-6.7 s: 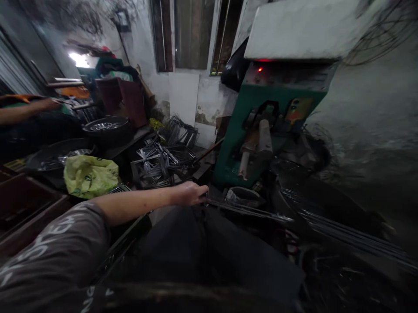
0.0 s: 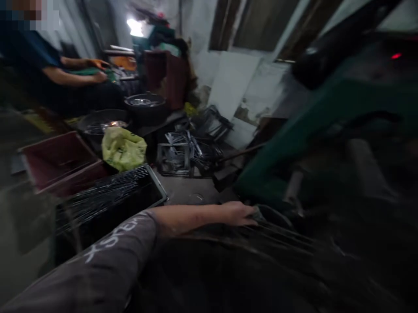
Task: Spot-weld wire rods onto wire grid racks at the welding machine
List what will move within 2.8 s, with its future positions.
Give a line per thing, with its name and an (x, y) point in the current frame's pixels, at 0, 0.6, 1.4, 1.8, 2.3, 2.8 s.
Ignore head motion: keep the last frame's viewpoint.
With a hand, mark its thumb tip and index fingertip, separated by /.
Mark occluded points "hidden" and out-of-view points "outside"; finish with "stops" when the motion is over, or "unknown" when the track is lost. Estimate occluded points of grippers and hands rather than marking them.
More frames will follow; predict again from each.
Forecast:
wire grid rack: (282, 235) (324, 260) (334, 250) (338, 238) (330, 232) (344, 236)
left hand: (260, 229)/(254, 222) (269, 238)/(262, 229) (282, 232)/(273, 224) (290, 223)/(280, 216) (290, 218)/(279, 214) (300, 221)/(287, 216)

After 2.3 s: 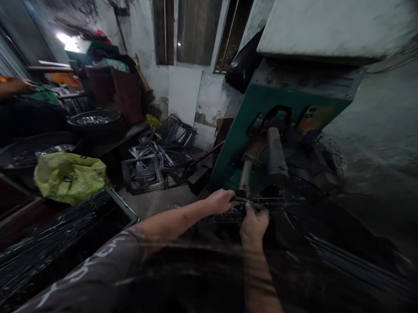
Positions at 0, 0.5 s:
wire grid rack: (265, 205) (274, 205)
right hand: (247, 201)/(251, 203) (245, 214)/(247, 212)

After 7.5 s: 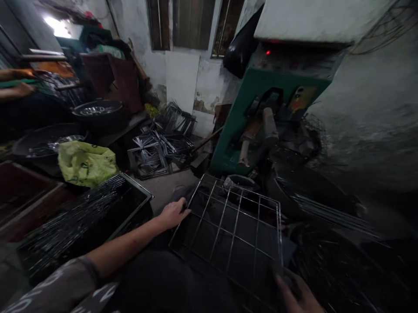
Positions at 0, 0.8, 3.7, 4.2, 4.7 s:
wire grid rack: (229, 233) (228, 232) (234, 223) (233, 218) (227, 215)
left hand: (189, 211)/(186, 207) (189, 211)/(186, 207) (210, 185)/(214, 184) stops
right hand: (280, 271)/(282, 270) (275, 215)/(272, 215) unknown

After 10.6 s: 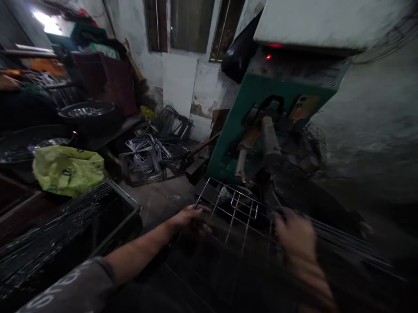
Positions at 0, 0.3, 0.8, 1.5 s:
wire grid rack: (232, 237) (231, 226) (231, 225) (242, 214)
left hand: (203, 210)/(209, 211) (198, 209)/(204, 209) (199, 210)/(205, 211) (211, 202)/(216, 204)
right hand: (279, 215)/(278, 212) (244, 196)/(244, 194) (243, 197)/(242, 196) (254, 189)/(253, 188)

